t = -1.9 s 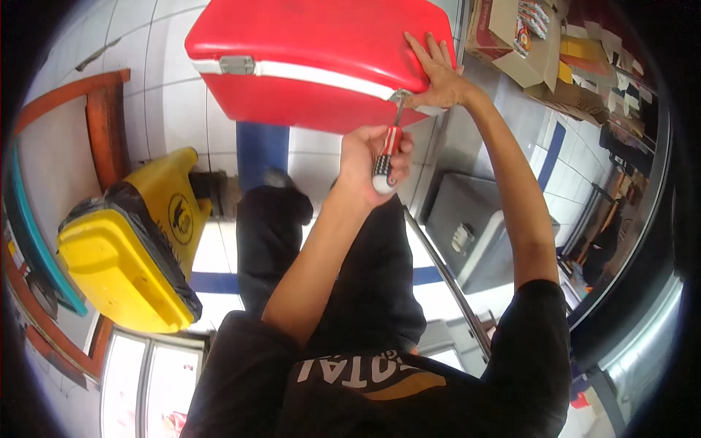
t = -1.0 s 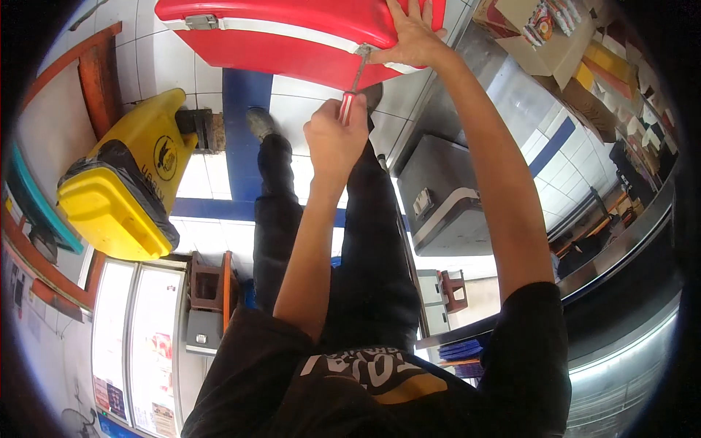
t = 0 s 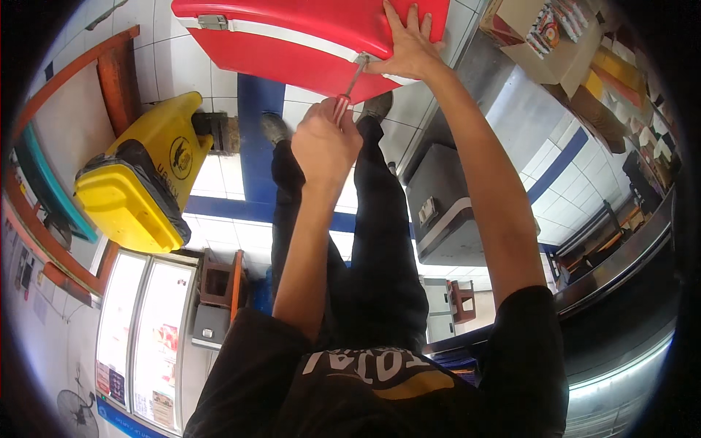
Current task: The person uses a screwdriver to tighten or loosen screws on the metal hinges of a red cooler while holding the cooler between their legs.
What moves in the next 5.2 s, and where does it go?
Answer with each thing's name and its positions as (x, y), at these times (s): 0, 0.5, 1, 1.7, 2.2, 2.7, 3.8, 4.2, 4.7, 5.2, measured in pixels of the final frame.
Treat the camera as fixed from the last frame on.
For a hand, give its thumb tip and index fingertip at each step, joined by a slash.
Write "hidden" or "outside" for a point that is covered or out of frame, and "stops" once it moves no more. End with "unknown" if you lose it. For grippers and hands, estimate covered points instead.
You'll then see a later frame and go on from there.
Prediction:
red cooler with white trim: (310, 35) (305, 43) (306, 47) (305, 49) (308, 48) (306, 49) (311, 56) stops
screwdriver with stars-and-stripes handle: (342, 106) (340, 120) (333, 125) (340, 132) (339, 130) (328, 133) (351, 143) (350, 144) (357, 142) (356, 144)
left hand: (353, 102)/(334, 107) (347, 125)/(341, 122) (337, 131)/(328, 129) (326, 130)/(349, 145) (338, 131)/(341, 140) (334, 141)/(326, 131) (356, 145)/(352, 141) (343, 142)/(356, 144) (354, 147)/(353, 156) (359, 147)/(357, 166)
right hand: (361, 70)/(393, 3) (362, 83)/(381, 13) (361, 88)/(380, 17) (358, 89)/(378, 18) (359, 91)/(380, 20) (354, 93)/(378, 22) unknown

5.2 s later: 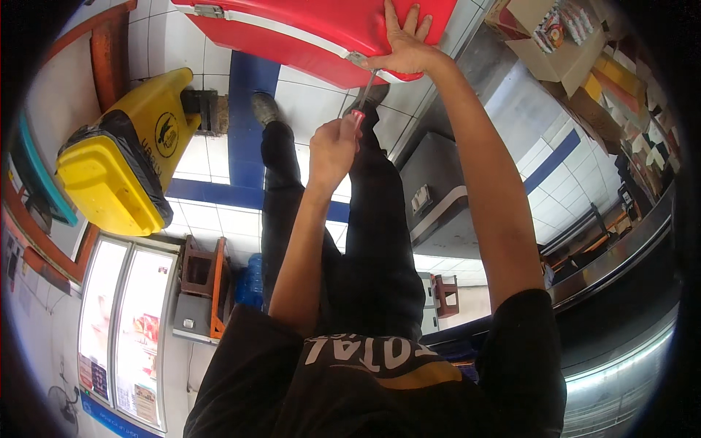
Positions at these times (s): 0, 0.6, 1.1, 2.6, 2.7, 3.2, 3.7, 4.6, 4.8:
left hand: (361, 122)/(357, 142) (360, 122)/(343, 127) (354, 121)/(360, 130) (351, 112)/(375, 111) (370, 122)/(359, 105) (356, 111)/(370, 120) (366, 106)/(369, 104) (367, 105)/(362, 101) (359, 107)/(371, 124)

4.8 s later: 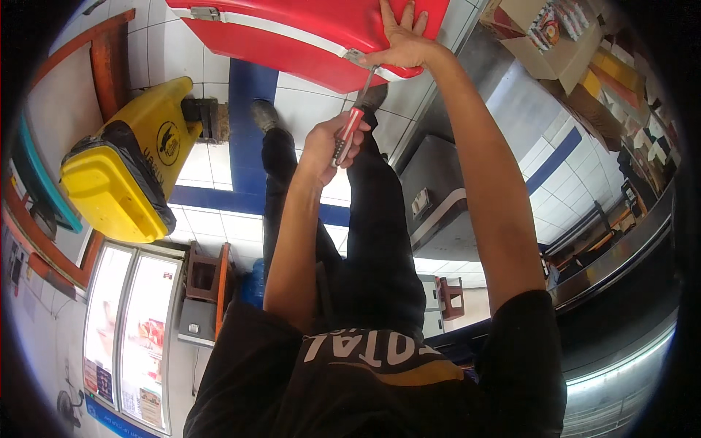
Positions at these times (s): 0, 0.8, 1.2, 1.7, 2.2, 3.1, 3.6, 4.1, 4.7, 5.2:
screwdriver with stars-and-stripes handle: (353, 119) (357, 121) (352, 120) (359, 119) (356, 114) (361, 116) (352, 113) (352, 108) (364, 111) (357, 107)
left hand: (353, 113)/(365, 130) (366, 118)/(357, 114) (355, 115)/(360, 133) (355, 116)/(368, 128) (346, 109)/(366, 111) (372, 117)/(372, 114) (357, 117)/(354, 103) (354, 113)/(351, 103) (379, 120)/(372, 115) (347, 91)/(368, 96)

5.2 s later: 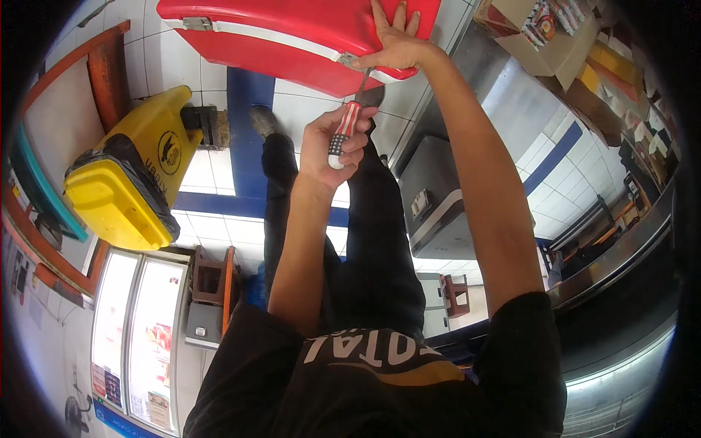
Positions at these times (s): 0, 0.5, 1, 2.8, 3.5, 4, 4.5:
red cooler with white trim: (299, 35) (302, 29) (274, 31) (292, 30) stops
screwdriver with stars-and-stripes handle: (349, 116) (362, 111) (239, 89) (351, 87) (357, 72) hidden hidden
left hand: (339, 101)/(360, 104) (364, 102)/(373, 107) (256, 91)/(247, 92) (363, 86)/(352, 93) (370, 77)/(357, 91) (367, 84)/(358, 85) (375, 77)/(382, 84)
right hand: (349, 69)/(379, 4) (356, 64)/outside (348, 42)/(382, 6) (354, 72)/(350, 79) (363, 67)/(356, 73) (361, 104)/(386, 93) (366, 97)/(382, 87)

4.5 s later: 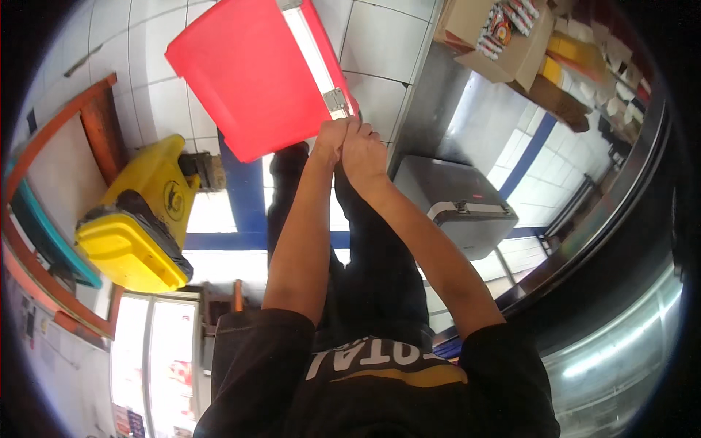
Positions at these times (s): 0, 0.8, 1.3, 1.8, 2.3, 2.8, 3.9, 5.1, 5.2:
left hand: (351, 116)/(359, 122) (367, 125)/(376, 131) (357, 123)/(368, 124) (355, 111)/(368, 115) (365, 112)/(374, 111) (361, 116)/(369, 115) (356, 110)/(367, 110) (361, 113)/(370, 117) (361, 118)/(368, 121)
right hand: (345, 139)/(358, 128) (358, 143)/(368, 133) (358, 139)/(367, 134) (364, 119)/(357, 125) (365, 127)/(372, 117) (361, 123)/(363, 129) (354, 124)/(362, 117) (357, 121)/(366, 131) (358, 118)/(362, 134)

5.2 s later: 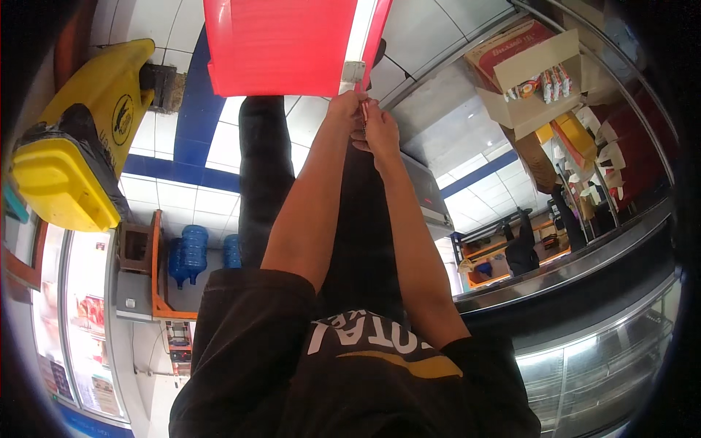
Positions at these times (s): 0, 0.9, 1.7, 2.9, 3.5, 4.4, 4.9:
screwdriver with stars-and-stripes handle: (365, 109) (344, 123) (348, 107) (353, 101) (346, 84) (345, 84) (346, 95)
left hand: (363, 96)/(368, 101) (355, 93)/(357, 106) (355, 82)/(359, 100) (361, 91)/(369, 104) (367, 99)/(349, 98) (358, 98)/(346, 93) (353, 83)/(363, 93)
right hand: (370, 102)/(362, 115) (354, 84)/(346, 96) (349, 72)/(344, 80) (355, 68)/(347, 75) (343, 74)/(340, 82) (343, 68)/(335, 73) (342, 69)/(334, 76)

